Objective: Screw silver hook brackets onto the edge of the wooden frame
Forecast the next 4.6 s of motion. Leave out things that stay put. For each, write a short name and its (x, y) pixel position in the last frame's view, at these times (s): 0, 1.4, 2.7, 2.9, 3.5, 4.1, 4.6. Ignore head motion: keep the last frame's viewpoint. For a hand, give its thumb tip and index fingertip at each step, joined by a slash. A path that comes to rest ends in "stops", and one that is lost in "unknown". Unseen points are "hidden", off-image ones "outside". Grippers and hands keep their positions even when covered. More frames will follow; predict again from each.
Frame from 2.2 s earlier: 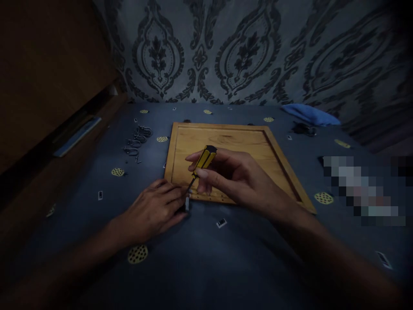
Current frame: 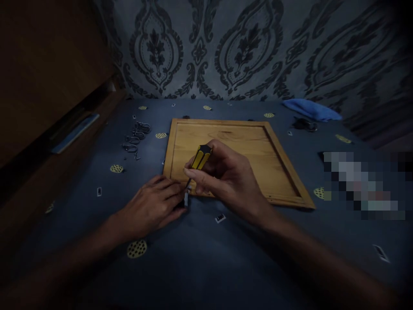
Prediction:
right hand: (180, 169)/(201, 166) (179, 174)/(192, 174) (182, 166)/(198, 166) (184, 168)/(195, 174) (177, 175)/(205, 176) (179, 174)/(202, 174) (181, 164)/(205, 168)

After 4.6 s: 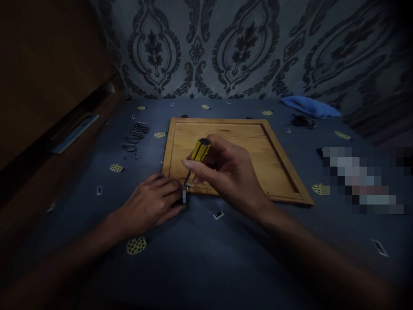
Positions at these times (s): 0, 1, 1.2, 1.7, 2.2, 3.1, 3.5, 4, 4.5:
yellow and black screwdriver: (197, 158) (195, 160) (194, 161) (193, 163) (193, 162) (189, 158) (207, 145) (196, 156) (194, 160)
right hand: (177, 160)/(201, 164) (181, 166)/(197, 174) (179, 166)/(203, 173) (176, 167)/(206, 172) (173, 170)/(194, 172) (178, 160)/(202, 170) (190, 144)/(205, 157) (180, 156)/(198, 165) (181, 163)/(188, 165)

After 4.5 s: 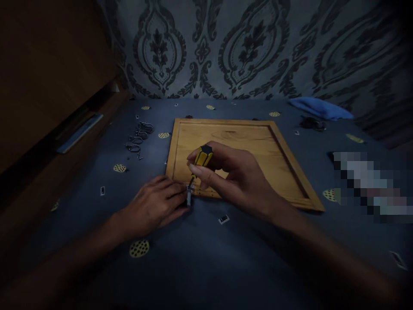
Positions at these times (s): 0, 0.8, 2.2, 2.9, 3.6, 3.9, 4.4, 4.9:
right hand: (187, 166)/(194, 168) (177, 174)/(188, 157) (182, 173)/(183, 167) (177, 167)/(197, 169) (178, 169)/(201, 173) (182, 168)/(198, 178) (189, 167)/(194, 169) (188, 164)/(196, 165)

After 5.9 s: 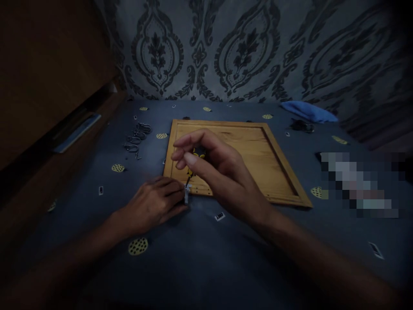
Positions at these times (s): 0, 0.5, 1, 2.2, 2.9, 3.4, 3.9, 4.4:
yellow and black screwdriver: (194, 164) (180, 173) (183, 174) (200, 167) (196, 173) (187, 173) (187, 175) (196, 171)
right hand: (182, 152)/(176, 149) (149, 136)/(159, 163) (155, 143)/(146, 152) (199, 117)/(182, 123) (193, 131)/(179, 134) (170, 137)/(157, 147) (172, 137)/(160, 147) (188, 129)/(176, 136)

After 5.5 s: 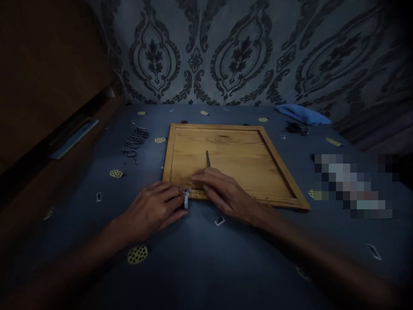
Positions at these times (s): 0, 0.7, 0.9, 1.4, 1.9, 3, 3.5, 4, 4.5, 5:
yellow and black screwdriver: (210, 168) (211, 168) (199, 151) stops
right hand: (203, 187)/(188, 182) (212, 189)/(195, 187) (207, 170)/(191, 170) (203, 204)/(188, 197) (200, 205)/(184, 198) (196, 206)/(187, 204) stops

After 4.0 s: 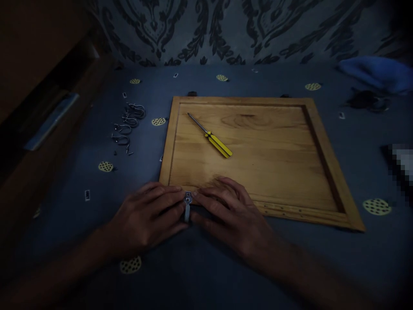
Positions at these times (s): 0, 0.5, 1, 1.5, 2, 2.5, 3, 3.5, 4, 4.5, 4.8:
left hand: (186, 218)/(187, 208) (185, 218)/(186, 209) (184, 218)/(188, 210) (186, 223)/(187, 207) (185, 220)/(186, 189) (189, 219)/(183, 186) (187, 219)/(182, 185) (178, 210)/(177, 175) (87, 130)/(85, 120) (107, 147)/(112, 150) (114, 154)/(118, 158)

